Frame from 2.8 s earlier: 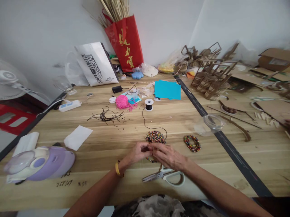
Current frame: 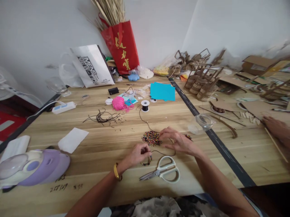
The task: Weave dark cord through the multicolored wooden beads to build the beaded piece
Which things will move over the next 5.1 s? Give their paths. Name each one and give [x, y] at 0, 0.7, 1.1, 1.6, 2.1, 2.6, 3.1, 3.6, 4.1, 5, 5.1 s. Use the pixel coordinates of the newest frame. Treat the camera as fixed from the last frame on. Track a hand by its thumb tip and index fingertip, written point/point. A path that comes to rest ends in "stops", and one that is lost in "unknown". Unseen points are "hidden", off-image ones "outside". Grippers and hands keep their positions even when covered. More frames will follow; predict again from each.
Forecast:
dark cord trailing from spool: [162, 139] [163, 133] stops
left hand: [154, 154]/[149, 155] [152, 148]/[148, 151] [153, 150]/[148, 151] [152, 149]/[149, 152] [152, 153]/[148, 151] [152, 150]/[148, 151] [151, 149]/[148, 150] stops
right hand: [162, 145]/[160, 141] [149, 150]/[151, 150] [149, 149]/[151, 150] [149, 152]/[151, 151] [149, 151]/[151, 151] [148, 149]/[151, 149] [148, 148]/[151, 149] [149, 148]/[150, 149] [150, 148]/[149, 149] stops

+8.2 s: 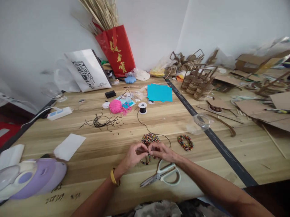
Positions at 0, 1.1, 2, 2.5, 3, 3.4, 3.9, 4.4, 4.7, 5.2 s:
right hand: [149, 153]/[150, 155] [149, 157]/[151, 155] [153, 155]/[152, 157] [150, 160]/[154, 156] [149, 156]/[151, 155] [152, 156]/[152, 158] [152, 158]/[150, 159] [151, 158]/[151, 159] [150, 157]/[151, 157] [149, 155]/[151, 156]

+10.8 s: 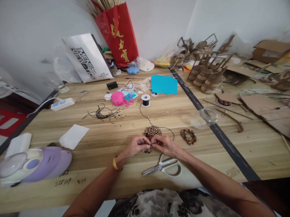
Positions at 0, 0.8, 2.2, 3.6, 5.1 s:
right hand: [153, 145]/[153, 146] [153, 146]/[153, 149] [152, 145]/[152, 147] [152, 147]/[151, 146] [157, 134]/[156, 140]

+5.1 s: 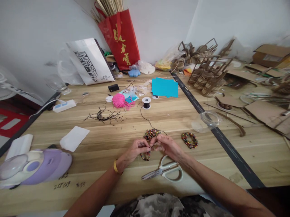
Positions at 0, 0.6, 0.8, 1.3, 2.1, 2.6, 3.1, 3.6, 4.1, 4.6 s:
partly woven beaded bracelet: [145, 155] [146, 161] [145, 161] [146, 162] [148, 157] [149, 156] [146, 161] [144, 165] [128, 164] [139, 149]
dark cord trailing from spool: [162, 131] [162, 132] [161, 132] [161, 132] [162, 133] [162, 134] [161, 135] [159, 134] [126, 130] [125, 129]
left hand: [152, 150]/[149, 150] [155, 158]/[151, 155] [155, 158]/[151, 157] [156, 160]/[151, 158] [152, 154]/[152, 152] [152, 155]/[151, 152] [149, 160]/[149, 155] [142, 164]/[145, 159] [126, 163]/[128, 158] [147, 143]/[144, 141]
right hand: [158, 137]/[157, 143] [154, 141]/[159, 149] [153, 142]/[158, 150] [153, 143]/[159, 151] [165, 141]/[164, 147] [163, 134]/[162, 134] [157, 126]/[157, 128] [156, 126]/[157, 128] [129, 132]/[126, 130] [144, 146]/[147, 141]

